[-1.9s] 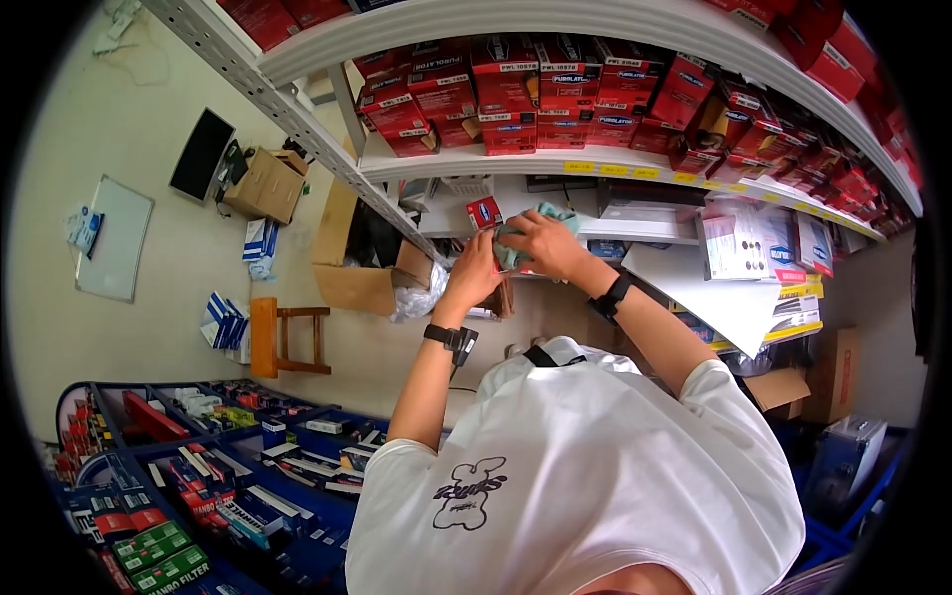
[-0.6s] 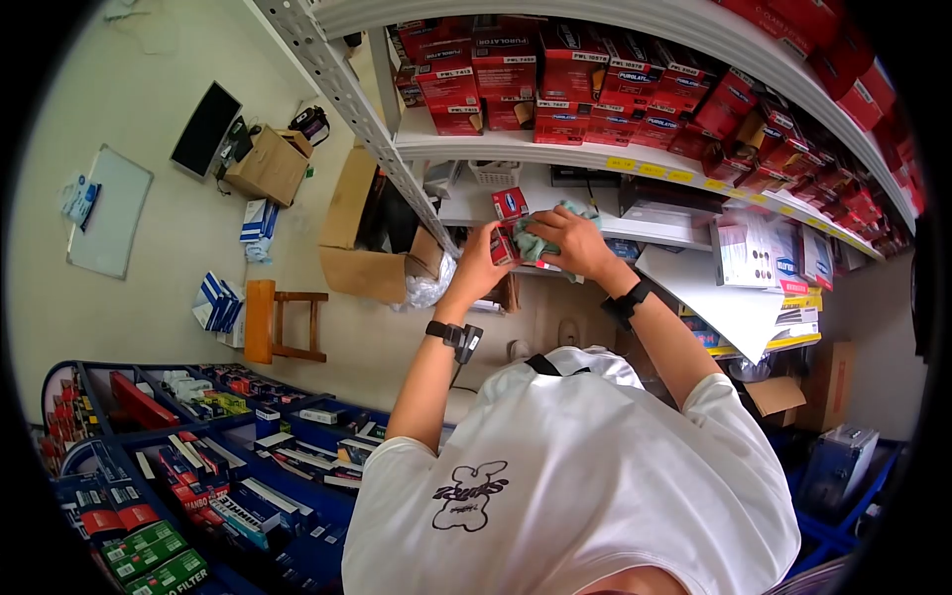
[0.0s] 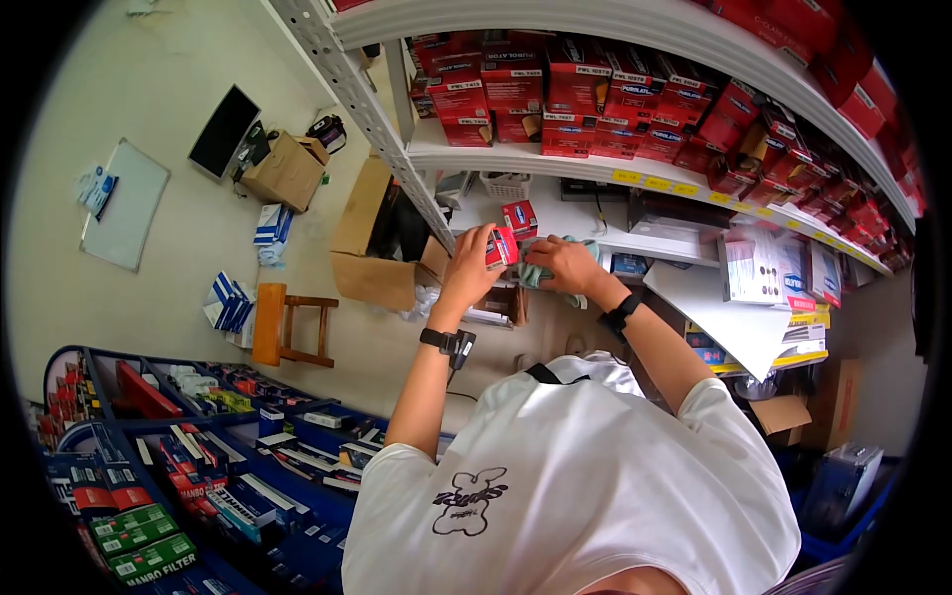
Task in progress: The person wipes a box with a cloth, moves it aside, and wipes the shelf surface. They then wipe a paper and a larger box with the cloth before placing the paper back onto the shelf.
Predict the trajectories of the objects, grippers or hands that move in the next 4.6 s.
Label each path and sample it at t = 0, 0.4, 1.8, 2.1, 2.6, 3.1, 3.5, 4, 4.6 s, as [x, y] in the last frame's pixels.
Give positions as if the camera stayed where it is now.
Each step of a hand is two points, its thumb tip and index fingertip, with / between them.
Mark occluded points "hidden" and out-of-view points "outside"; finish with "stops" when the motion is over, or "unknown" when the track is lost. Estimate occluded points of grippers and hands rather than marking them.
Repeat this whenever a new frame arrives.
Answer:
light green cloth: [547, 268] [528, 266] [473, 255] [451, 241] [445, 219] [443, 223] [452, 219] [503, 243] [568, 267]
small red filter box: [501, 247] [483, 235] [446, 204] [425, 191] [428, 161] [423, 150] [425, 142] stops
left hand: [505, 273]/[496, 230] [492, 267]/[479, 226] [447, 227]/[444, 179] [425, 209]/[424, 166] [421, 180]/[430, 145] [429, 175]/[426, 149] [429, 182]/[426, 164] [468, 220]/[477, 211] [519, 253]/[523, 218]
right hand: [546, 288]/[530, 266] [528, 297]/[509, 272] [474, 262]/[458, 231] [455, 250]/[447, 214] [444, 232]/[446, 189] [441, 234]/[438, 182] [447, 232]/[446, 169] [496, 244]/[497, 213] [556, 262]/[555, 242]

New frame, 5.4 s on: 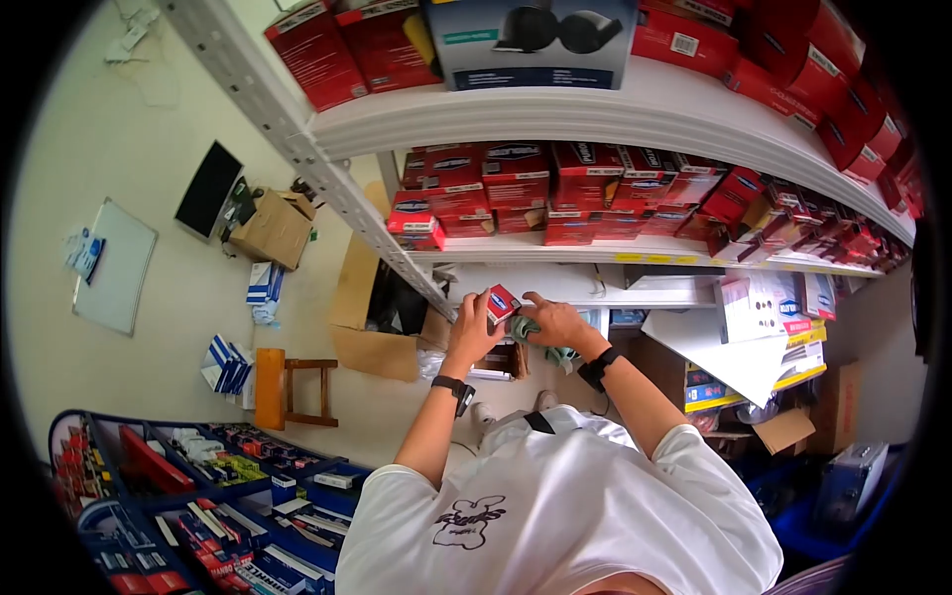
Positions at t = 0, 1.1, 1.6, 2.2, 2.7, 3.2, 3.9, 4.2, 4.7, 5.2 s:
light green cloth: [541, 333] [457, 303] [453, 300] [455, 303] [446, 277] [465, 264] [559, 266] [611, 266] [678, 267] [684, 276]
small red filter box: [498, 305] [406, 255] [391, 218] [393, 213] [397, 197] stops
left hand: [501, 324]/[487, 289] [426, 279]/[389, 265] [431, 235]/[378, 225] [428, 231]/[383, 218] [417, 220]/[388, 198] [438, 274]/[439, 260] [528, 275]/[540, 262] [584, 276]/[597, 265] [666, 273]/[680, 256] [669, 270]/[687, 257]
right hand: [531, 336]/[521, 312] [461, 309]/[440, 268] [452, 306]/[432, 256] [444, 298]/[427, 246] [445, 287]/[439, 241] [457, 279]/[447, 263] [547, 283]/[545, 268] [599, 285]/[600, 272] [673, 285]/[682, 258] [668, 283]/[686, 259]

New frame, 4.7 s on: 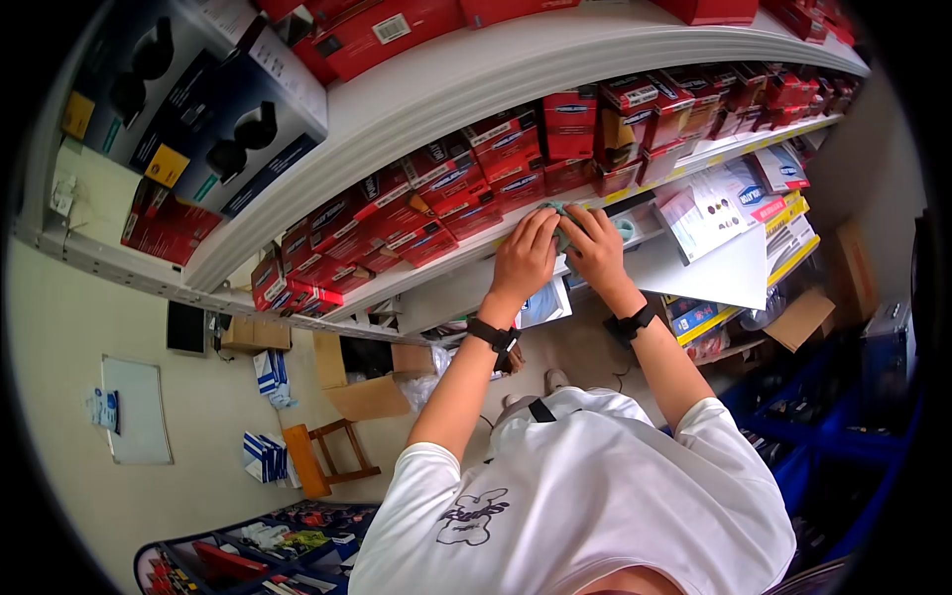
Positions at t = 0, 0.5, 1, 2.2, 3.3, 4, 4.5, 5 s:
light green cloth: [562, 226] [573, 233] [565, 240] [719, 181] [717, 167] [726, 165] [748, 153] [765, 150]
left hand: [552, 238]/[557, 215] [552, 234]/[563, 213] [535, 253]/[545, 231] [674, 212]/[693, 194] [710, 159]/[714, 147] [717, 154]/[724, 146] [740, 147]/[746, 141] [758, 160]/[768, 141]
right hand: [571, 245]/[561, 216] [564, 245]/[566, 215] [560, 254]/[565, 222] [718, 181]/[726, 160] [715, 187]/[721, 145] [728, 176]/[731, 144] [750, 168]/[751, 139] [763, 174]/[772, 140]

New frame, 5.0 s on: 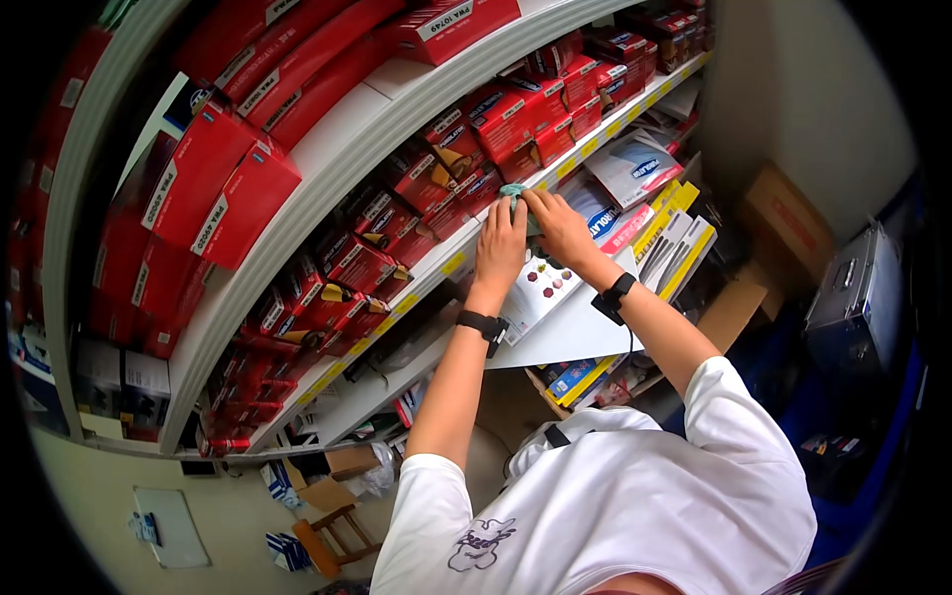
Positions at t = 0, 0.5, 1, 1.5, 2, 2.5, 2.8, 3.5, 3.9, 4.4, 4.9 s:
light green cloth: [522, 210] [478, 225] [453, 237] [461, 245] [458, 229] [455, 240] [452, 237] [487, 202] [487, 200] [489, 198] [504, 217]
left hand: [516, 227]/[519, 198] [458, 263]/[448, 224] [447, 272]/[438, 252] [444, 260]/[441, 242] [444, 248]/[435, 220] [443, 261]/[438, 229] [444, 264]/[436, 231] [475, 235]/[469, 194] [469, 240]/[451, 196] [467, 241]/[456, 196] [469, 248]/[471, 205]
right hand: [536, 236]/[522, 195] [501, 248]/[484, 202] [477, 250]/[443, 219] [482, 255]/[456, 230] [479, 245]/[450, 214] [473, 248]/[443, 221] [473, 244]/[441, 219] [507, 214]/[480, 181] [503, 214]/[476, 185] [507, 208]/[489, 178] [524, 231]/[505, 200]

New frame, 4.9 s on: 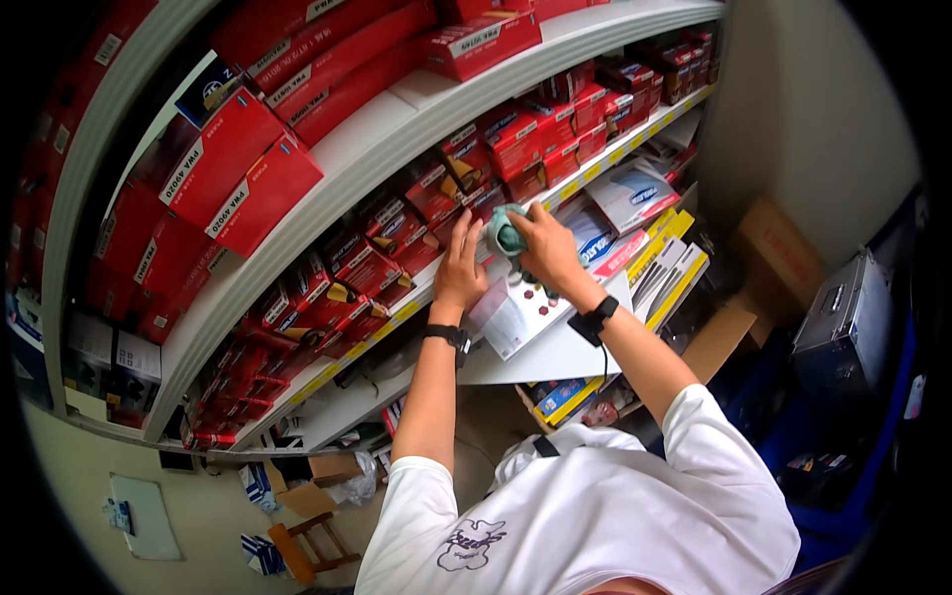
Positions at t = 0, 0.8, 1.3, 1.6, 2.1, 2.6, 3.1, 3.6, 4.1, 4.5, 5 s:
light green cloth: [509, 232] [533, 232] [529, 205] [526, 215] [533, 205] [540, 187] [560, 176] [564, 180] [569, 187] [573, 187] [588, 168]
left hand: [473, 260]/[478, 219] [512, 225]/[512, 198] [513, 230]/[506, 190] [503, 231]/[506, 191] stops
right hand: [527, 247]/[511, 216] [547, 242]/[535, 210] [544, 221]/[525, 178] [542, 225]/[525, 197] [550, 206]/[530, 179] [554, 196]/[537, 171] [576, 188]/[565, 155] [579, 188]/[565, 160] [583, 190]/[569, 165] [588, 193]/[573, 169] [605, 178]/[590, 145]

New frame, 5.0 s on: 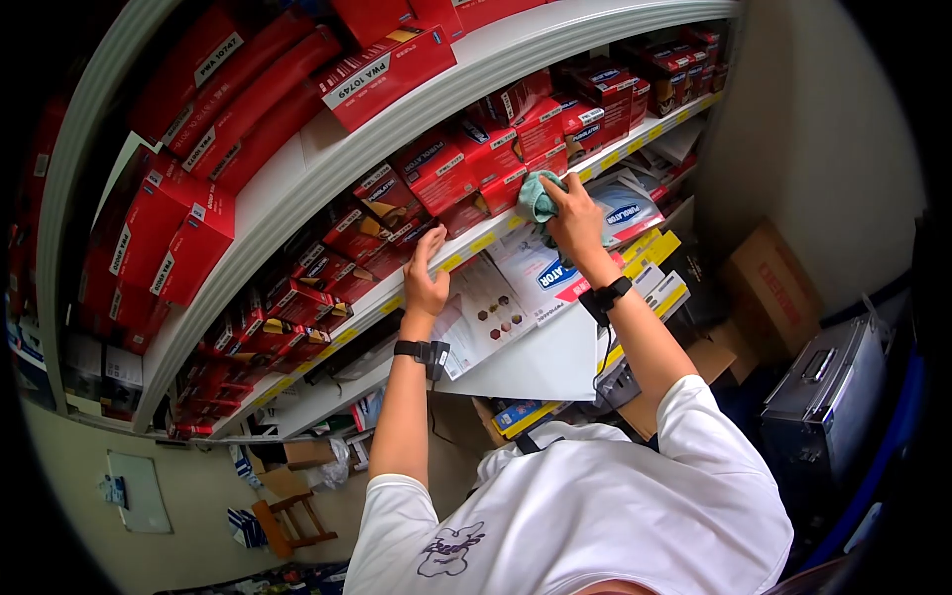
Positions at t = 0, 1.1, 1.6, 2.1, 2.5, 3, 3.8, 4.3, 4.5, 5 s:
light green cloth: [538, 198] [556, 186] [512, 235] [423, 285] [354, 306] [355, 315] [366, 308] [335, 347] [332, 343] [341, 343]
left hand: [439, 268]/[440, 227] [439, 267]/[440, 227] [411, 301]/[415, 270] [342, 352]/[339, 329] [302, 365]/[282, 352] [307, 367]/[284, 349] [310, 371]/[284, 350] [308, 373]/[285, 348] [310, 373]/[288, 348] [314, 353]/[293, 344]
right hand: [559, 208]/[542, 172] [569, 194]/[556, 167] [532, 248]/[513, 216] [445, 294]/[411, 266] [380, 309]/[342, 291] [374, 314]/[342, 294] [385, 308]/[360, 290] [356, 355]/[327, 332] [351, 345]/[322, 324] [360, 344]/[332, 326]

